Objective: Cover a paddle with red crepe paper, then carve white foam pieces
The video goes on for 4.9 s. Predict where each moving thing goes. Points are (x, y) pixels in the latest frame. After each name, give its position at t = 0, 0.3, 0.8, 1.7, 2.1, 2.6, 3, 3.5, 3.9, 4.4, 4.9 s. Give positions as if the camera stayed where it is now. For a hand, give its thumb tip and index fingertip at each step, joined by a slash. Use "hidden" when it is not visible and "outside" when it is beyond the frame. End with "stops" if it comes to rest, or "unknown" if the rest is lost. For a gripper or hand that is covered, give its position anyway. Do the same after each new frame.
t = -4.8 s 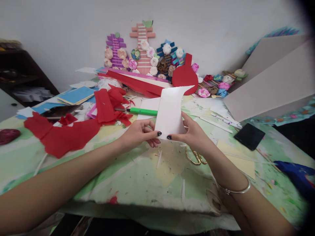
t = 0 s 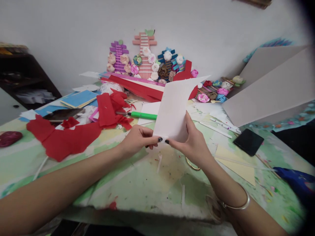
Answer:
white foam sheet with curved cutout: (174, 109) (164, 96) (115, 57) (139, 71) (145, 82) (154, 89) (160, 88) (161, 90) (161, 90) (163, 90) (164, 89)
green utility knife: (140, 115) (140, 115) (138, 113) (195, 98) (162, 117) (150, 128) (150, 128) (149, 127) stops
left hand: (161, 139)/(157, 145) (153, 128)/(150, 133) (126, 100)/(125, 105) (134, 109)/(125, 119) (137, 113)/(127, 122) (141, 119)/(140, 121) (142, 121)/(144, 121) (141, 122)/(139, 128) (143, 122)/(142, 125) (143, 123)/(143, 127) (142, 123)/(140, 129)
right hand: (169, 139)/(182, 108) (199, 117)/(205, 103) (155, 122)/(153, 116) (197, 113)/(196, 112) (174, 127)/(167, 135) (164, 141)/(161, 127) (163, 141)/(161, 126) stops

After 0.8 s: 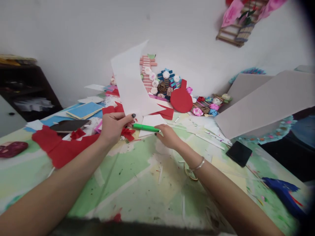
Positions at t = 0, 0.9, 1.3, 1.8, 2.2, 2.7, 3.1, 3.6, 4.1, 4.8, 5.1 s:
white foam sheet with curved cutout: (130, 84) (149, 95) (151, 102) (158, 107) (163, 107) (164, 109) stops
green utility knife: (144, 127) (192, 118) (169, 134) (158, 142) (158, 142) (157, 141) (157, 141) (156, 141) (157, 140) stops
left hand: (135, 116)/(134, 120) (142, 124)/(134, 132) (144, 127)/(134, 135) (147, 132)/(145, 134) (147, 134)/(148, 134) (147, 135)/(144, 141) (148, 135)/(147, 138) (148, 136)/(148, 139) (147, 136)/(145, 141) (148, 135)/(142, 143) (148, 134)/(141, 143)
right hand: (157, 134)/(155, 129) (194, 128)/(192, 127) (175, 140)/(169, 147) (166, 153)/(163, 140) (166, 153)/(163, 139) (165, 152)/(164, 138) (165, 154)/(164, 139) (165, 153)/(163, 139) (166, 152)/(165, 137) (169, 152)/(167, 137) (170, 152)/(168, 137)

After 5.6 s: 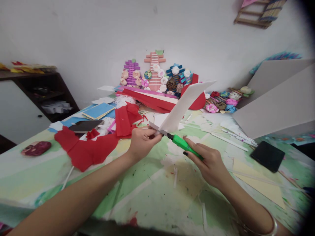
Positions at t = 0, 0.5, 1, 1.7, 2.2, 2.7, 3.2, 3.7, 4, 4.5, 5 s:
white foam sheet with curved cutout: (180, 108) (179, 109) (177, 108) (178, 110) (176, 111) (177, 110) (183, 111) (184, 111) (181, 105) (188, 109) (186, 116)
green utility knife: (179, 142) (180, 142) (183, 140) (185, 140) (185, 141) (185, 141) (181, 140) (184, 140) (179, 139) (175, 140) (172, 143)
left hand: (161, 134)/(154, 143) (160, 133)/(155, 143) (159, 132)/(155, 141) (160, 132)/(156, 141) (160, 133)/(156, 141) (161, 134)/(153, 143) (164, 135)/(157, 144) (163, 134)/(154, 143) (163, 133)/(157, 142) (164, 133)/(164, 129) (164, 133)/(162, 138)
right hand: (188, 152)/(184, 138) (189, 151)/(184, 138) (190, 149)/(186, 138) (193, 148)/(187, 138) (193, 148)/(187, 139) (193, 149)/(187, 139) (190, 149)/(185, 138) (193, 149)/(187, 139) (187, 151)/(185, 138) (180, 154)/(180, 140) (176, 157)/(174, 141)

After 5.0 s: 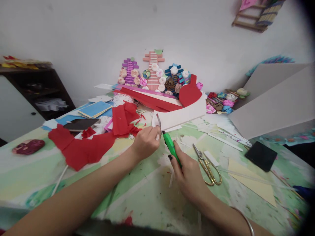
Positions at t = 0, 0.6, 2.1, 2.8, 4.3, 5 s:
white foam sheet with curved cutout: (183, 115) (181, 120) (170, 112) (170, 114) (170, 114) (173, 116)
green utility knife: (169, 142) (169, 148) (179, 141) (178, 143) (179, 143) (180, 141)
left hand: (160, 132)/(159, 137) (162, 134)/(160, 140) (163, 131)/(165, 130) (160, 130)/(161, 131) (160, 133)/(160, 136) (164, 136)/(161, 141)
right hand: (173, 156)/(171, 140) (170, 164)/(168, 145) (180, 151)/(178, 157) (179, 151)/(177, 157) (181, 150)/(178, 156) (182, 149)/(179, 155)

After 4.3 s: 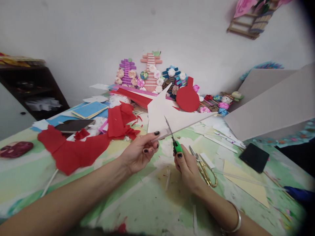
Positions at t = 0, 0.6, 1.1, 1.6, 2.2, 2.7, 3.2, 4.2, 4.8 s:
white foam sheet with curved cutout: (167, 116) (170, 118) (170, 120) (157, 126) stops
green utility knife: (176, 145) (177, 144) (176, 143) (178, 144) (180, 144) (178, 145) (176, 144) (185, 154) (182, 155)
small white foam piece: hidden hidden hidden (165, 135) (170, 153) (170, 155) (171, 155) (173, 149) (171, 152)
left hand: (156, 135)/(156, 138) (160, 138)/(157, 143) (158, 138)/(157, 141) (164, 138)/(163, 142) (171, 157)/(172, 154) (166, 158)/(171, 156) (168, 158)/(168, 154) (173, 155)/(171, 140) (171, 156)/(171, 145)

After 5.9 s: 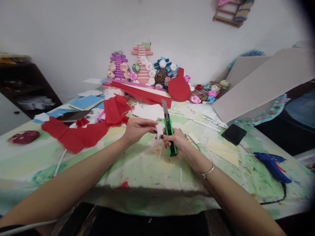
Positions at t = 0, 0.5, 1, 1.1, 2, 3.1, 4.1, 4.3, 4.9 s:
green utility knife: (169, 130) (171, 128) (172, 125) (172, 124) (172, 124) (169, 127) (168, 125) (163, 129) (159, 129)
small white foam piece: (160, 130) (161, 129) (160, 129) (159, 128) (159, 129) (157, 131) (156, 127) (148, 119) (147, 116)
left hand: (159, 128)/(158, 124) (160, 131)/(158, 124) (159, 127)/(159, 122) (159, 127)/(159, 121) (158, 126)/(157, 123) (157, 127)/(155, 124) (157, 125)/(154, 123) (151, 119)/(148, 118) (149, 118)/(147, 116)
right hand: (160, 137)/(163, 133) (160, 136)/(165, 133) (159, 135)/(164, 132) (159, 135)/(164, 133) (159, 134)/(163, 132) (159, 134)/(161, 132) (160, 131)/(162, 130) (158, 134)/(162, 136) (161, 131)/(162, 140)

